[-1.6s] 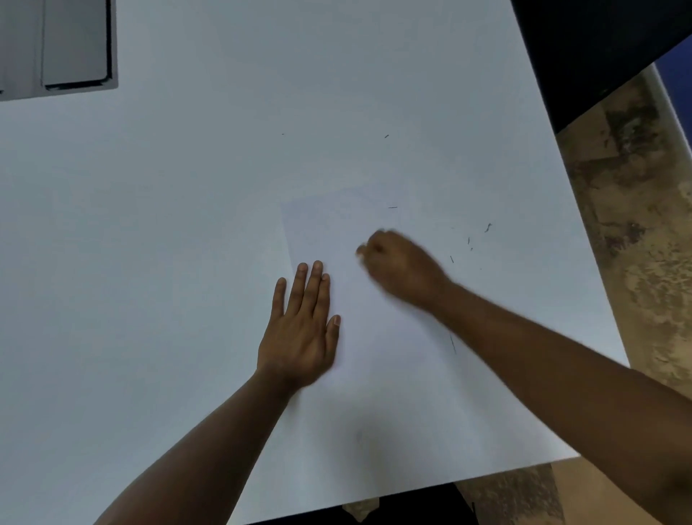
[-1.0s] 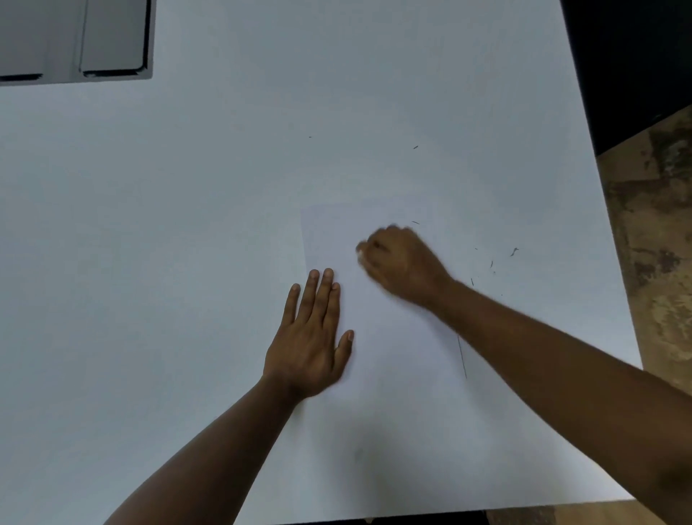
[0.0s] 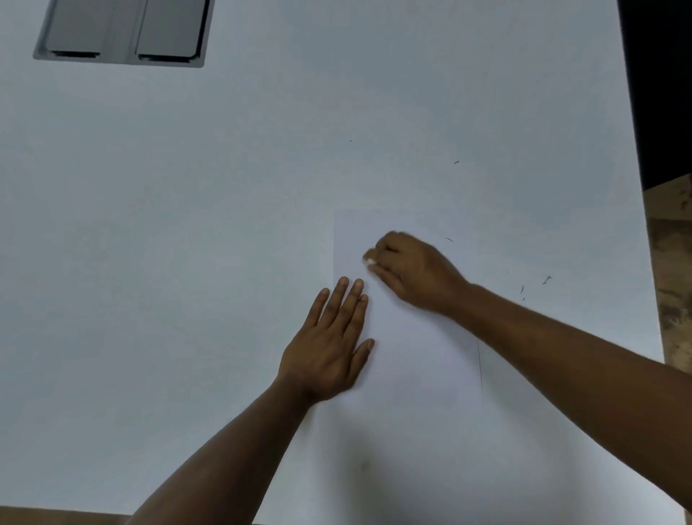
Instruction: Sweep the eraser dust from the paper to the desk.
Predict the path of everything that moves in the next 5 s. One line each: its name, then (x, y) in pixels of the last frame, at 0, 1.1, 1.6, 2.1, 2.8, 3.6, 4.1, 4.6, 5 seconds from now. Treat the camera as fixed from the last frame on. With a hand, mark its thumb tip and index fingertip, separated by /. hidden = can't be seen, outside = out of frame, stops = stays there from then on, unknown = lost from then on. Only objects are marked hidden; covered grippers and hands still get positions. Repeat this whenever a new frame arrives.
small white eraser: (370, 262) (331, 322) (340, 309) (372, 190) (412, 227) (406, 339) (408, 372) (474, 371) (375, 351)
left hand: (367, 337)/(361, 292) (376, 414)/(369, 363) (376, 414)/(368, 364) (375, 414)/(369, 363) (375, 416)/(369, 364) (372, 411)/(374, 362) (360, 323)/(365, 286) stops
right hand: (374, 260)/(373, 257) (338, 321)/(330, 315) (345, 308)/(341, 302) (377, 190)/(377, 191) (419, 230)/(415, 225) (410, 344)/(406, 326) (409, 376)/(405, 362) (480, 381)/(476, 381) (380, 352)/(380, 350)

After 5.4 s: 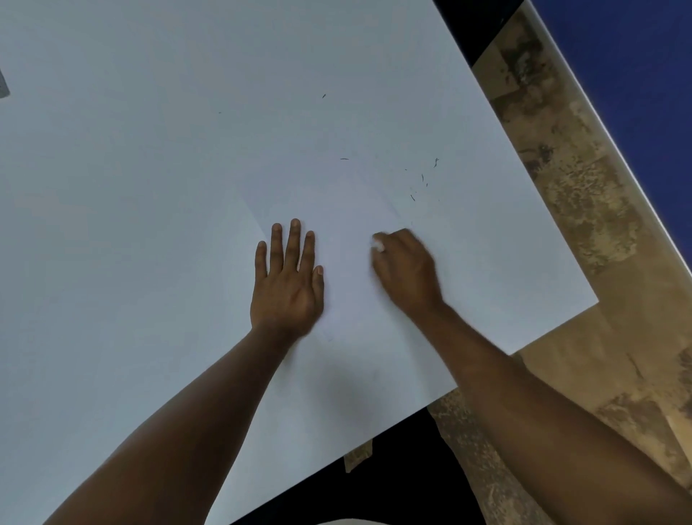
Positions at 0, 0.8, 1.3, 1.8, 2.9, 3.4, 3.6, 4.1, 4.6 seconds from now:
white sheet of paper: (339, 232) (353, 222) (326, 244) (320, 242) stops
small white eraser: (377, 244) (377, 245) (338, 268) (393, 220) (382, 208) (363, 181) (313, 260) (317, 223) (319, 173)
left hand: (315, 266)/(304, 230) (312, 266)/(300, 235) (315, 264)/(285, 235) (313, 268)/(289, 237) (313, 270)/(288, 237) (312, 268)/(286, 237) stops
right hand: (381, 245)/(378, 237) (377, 247)/(373, 245) (334, 266)/(334, 260) (399, 224)/(399, 232) (387, 207)/(382, 206) (370, 180)/(369, 181) (317, 253)/(311, 248) (321, 218)/(316, 217) (321, 170)/(323, 173)

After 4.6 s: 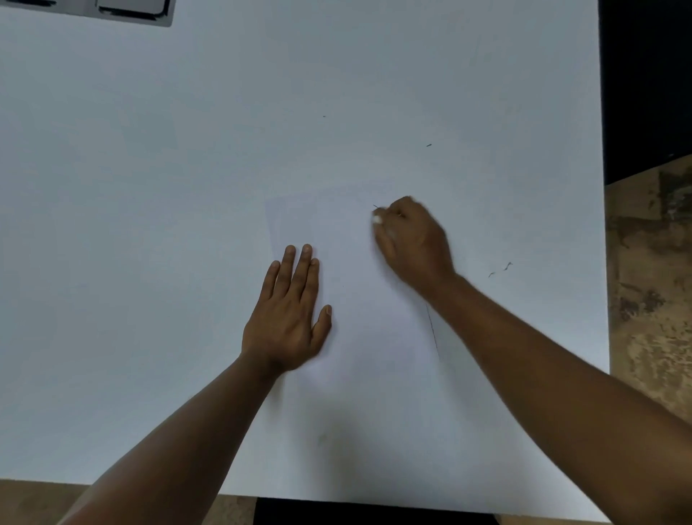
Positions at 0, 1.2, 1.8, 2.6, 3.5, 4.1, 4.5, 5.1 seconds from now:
small white eraser: (377, 219) (434, 246) (473, 267) (485, 280) (486, 309) (477, 297) (434, 244) (393, 140)
dark eraser dust: (498, 271) (498, 271) (435, 279) (491, 276) stops
left hand: (326, 303)/(311, 257) (325, 306)/(312, 259) (322, 306)/(312, 260) (334, 300)/(330, 259) (499, 294)/(485, 316) (371, 291)/(358, 260) (367, 293)/(342, 258) (350, 264)/(337, 230)
right hand: (380, 217)/(383, 219) (436, 251)/(434, 252) (466, 270)/(458, 267) (486, 285)/(479, 280) (486, 313)/(485, 311) (487, 305)/(486, 295) (441, 248)/(442, 244) (409, 148)/(395, 142)

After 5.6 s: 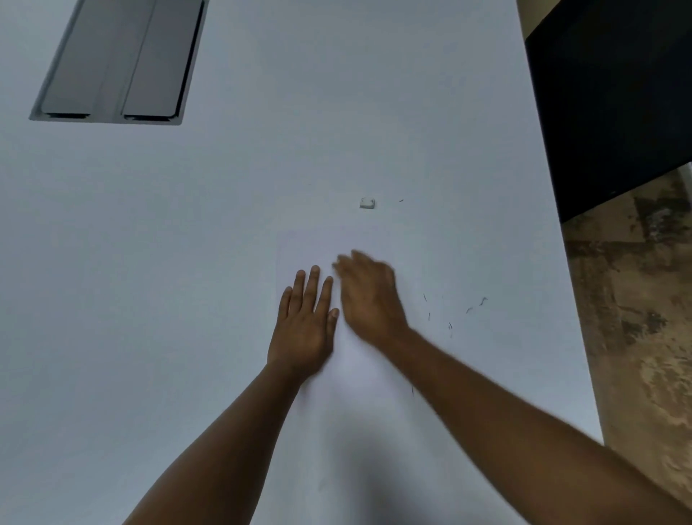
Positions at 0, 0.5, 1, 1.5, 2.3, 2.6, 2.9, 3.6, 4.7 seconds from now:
dark eraser dust: (452, 314) (452, 314) (452, 314) (452, 314) (452, 314) (479, 307) (470, 320) (463, 313) hidden
left hand: (332, 309)/(325, 275) (329, 312)/(324, 279) (391, 285)/(379, 245) (417, 226)/(405, 197) (440, 271)/(432, 237) (465, 335)/(463, 296) (449, 341)/(434, 298) (466, 343)/(422, 308) (524, 332)/(493, 289)
right hand: (350, 288)/(340, 266) (422, 329)/(440, 292) (485, 339)/(516, 323) (486, 336)/(516, 321) (491, 335)/(519, 319) (491, 340)/(519, 322) (490, 340)/(518, 321) (519, 373)/(548, 342) (524, 370)/(548, 341)

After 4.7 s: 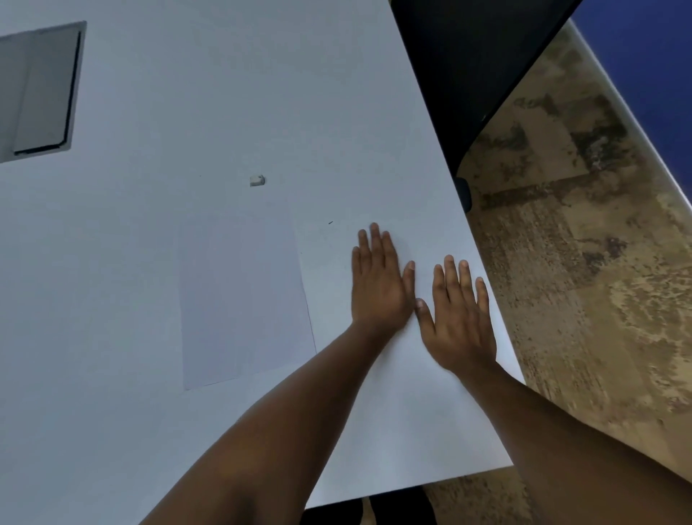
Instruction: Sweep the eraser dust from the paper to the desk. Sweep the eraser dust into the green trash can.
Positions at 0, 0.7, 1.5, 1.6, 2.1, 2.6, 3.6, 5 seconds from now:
dark eraser dust: hidden (378, 261) (397, 251) (399, 249) (397, 253) (401, 251) (401, 246) (398, 252)
left hand: (408, 261)/(381, 231) (426, 269)/(409, 234) (415, 272)/(400, 238) (398, 264)/(377, 230) (393, 318)/(361, 288) (389, 237)/(377, 210) (407, 277)/(399, 245) (600, 325)/(586, 294)
right hand: (424, 300)/(445, 268) (425, 301)/(445, 269) (430, 298)/(444, 268) (430, 298)/(444, 269) (430, 298)/(444, 269) (430, 297)/(443, 268) (430, 298)/(443, 269) (607, 347)/(597, 314)

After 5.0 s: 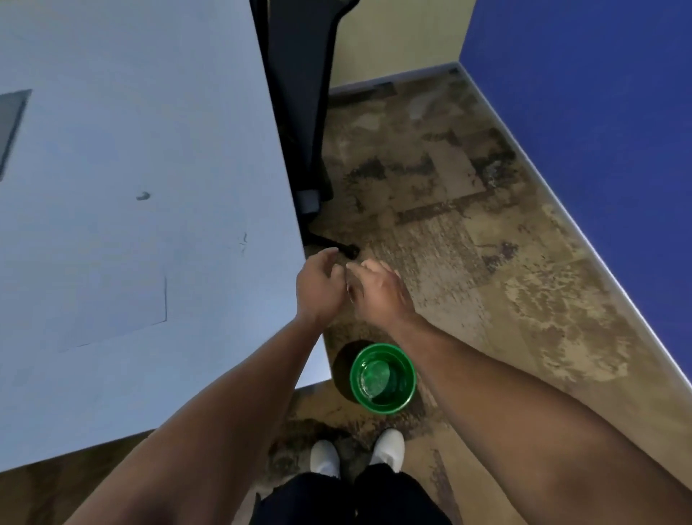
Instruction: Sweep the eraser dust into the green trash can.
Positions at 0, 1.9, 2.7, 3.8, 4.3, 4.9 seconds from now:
green plastic trash can: (383, 378) (390, 378) (435, 358) (370, 259) (351, 243) (330, 249)
left hand: (334, 267)/(334, 250) (362, 387)/(358, 383) (386, 365)/(384, 354) (257, 281)/(246, 258) (247, 273)/(221, 256) (286, 258)/(267, 241)
right hand: (351, 286)/(350, 265) (419, 389)/(417, 382) (479, 374)/(486, 360) (416, 290)/(432, 279) (391, 267)/(401, 257) (366, 269)/(372, 260)

